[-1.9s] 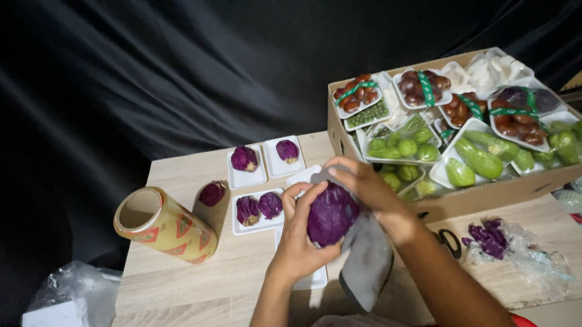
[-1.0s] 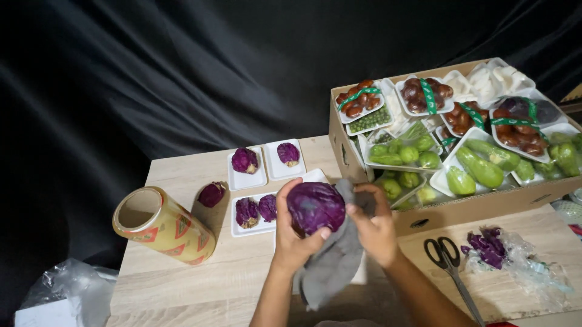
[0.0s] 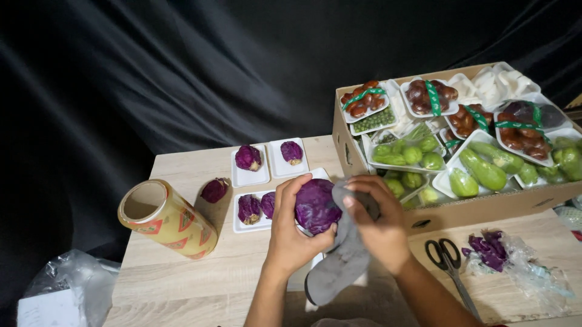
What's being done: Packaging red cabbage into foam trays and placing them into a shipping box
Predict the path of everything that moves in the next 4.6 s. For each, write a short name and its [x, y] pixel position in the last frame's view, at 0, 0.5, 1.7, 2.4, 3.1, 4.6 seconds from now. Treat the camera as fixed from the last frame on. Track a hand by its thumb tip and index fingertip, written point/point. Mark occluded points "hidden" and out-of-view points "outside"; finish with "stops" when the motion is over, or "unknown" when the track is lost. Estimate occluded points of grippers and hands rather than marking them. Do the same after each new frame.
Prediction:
large red cabbage: [316, 206] [325, 208] [329, 201] [328, 201] [310, 203] [248, 251]
gray cloth: [344, 245] [354, 241] [330, 265] [344, 250] [330, 251] [322, 232]
white foam tray: [309, 264] [309, 264] [309, 264] [309, 264] [309, 264] [311, 238]
left hand: [331, 227]/[310, 177] [337, 231]/[319, 179] [309, 201]/[312, 176] [297, 199]/[323, 181] [323, 211]/[297, 192] [308, 260]/[300, 234]
right hand: [348, 201]/[348, 190] [346, 195]/[346, 185] [349, 197]/[343, 181] [360, 190]/[348, 190] [337, 212]/[338, 197] [318, 243]/[319, 213]

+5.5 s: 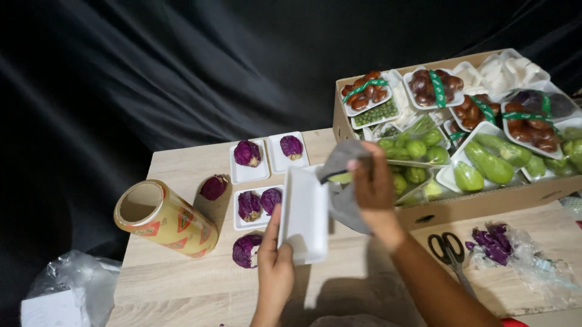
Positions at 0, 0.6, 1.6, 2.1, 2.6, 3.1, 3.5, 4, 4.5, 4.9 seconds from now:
gray cloth: [346, 186] [324, 229] [357, 214] [337, 196] [330, 257] [348, 209] [377, 231] [334, 257] [373, 253] [375, 256]
white foam tray: [304, 216] [311, 181] [336, 191] [317, 169] [314, 163] [360, 168] [355, 198] [325, 177] [307, 235] [303, 239]
left hand: [288, 245]/[278, 206] [273, 196]/[271, 176] [316, 216]/[310, 188] [292, 196]/[276, 175] [290, 185]/[281, 171] [337, 211]/[337, 190] [352, 223]/[351, 196] [309, 189]/[301, 197] [290, 244]/[284, 245] [274, 249]/[243, 238]
right hand: [353, 162]/[355, 147] [325, 242]/[318, 223] [349, 146]/[359, 121] [330, 223]/[330, 192] [327, 250]/[315, 231] [333, 234]/[329, 206] [373, 152]/[359, 148] [351, 206]/[329, 207] [402, 218]/[386, 219] [406, 216]/[390, 213]

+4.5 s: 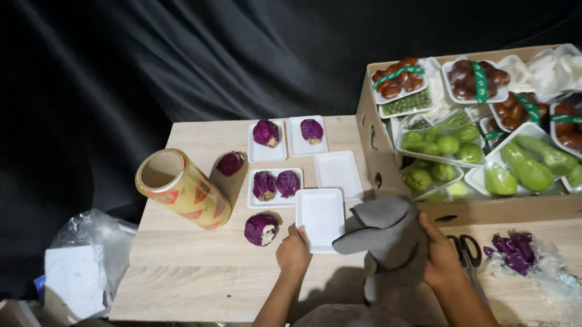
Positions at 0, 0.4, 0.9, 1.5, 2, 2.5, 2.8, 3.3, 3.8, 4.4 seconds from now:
large red cabbage: [261, 229] [263, 226] [284, 215] [339, 224] [325, 204] [301, 208] [256, 220] [226, 248] [270, 232] [276, 229]
gray cloth: [389, 245] [391, 248] [390, 231] [366, 258] [361, 251] [392, 273] stops
white foam tray: [321, 220] [320, 223] [320, 223] [320, 223] [320, 223] [320, 223] [319, 224] [279, 243] [272, 245] [272, 245]
left hand: [302, 227]/[295, 227] [285, 229]/[256, 216] [285, 212]/[270, 206] [337, 230]/[339, 206] [321, 212]/[317, 193] [302, 215]/[285, 201] [244, 229]/[257, 219] [230, 258]/[216, 249] [283, 243]/[264, 216] [280, 259]/[261, 227]
right hand: [421, 214]/[403, 213] [426, 212]/[408, 208] [422, 210]/[405, 206] [364, 194]/[352, 184] [368, 237]/[357, 230] [365, 250]/[367, 233] [340, 236]/[344, 241] [304, 253]/[302, 255] [316, 256]/[310, 258] [319, 256]/[313, 258]

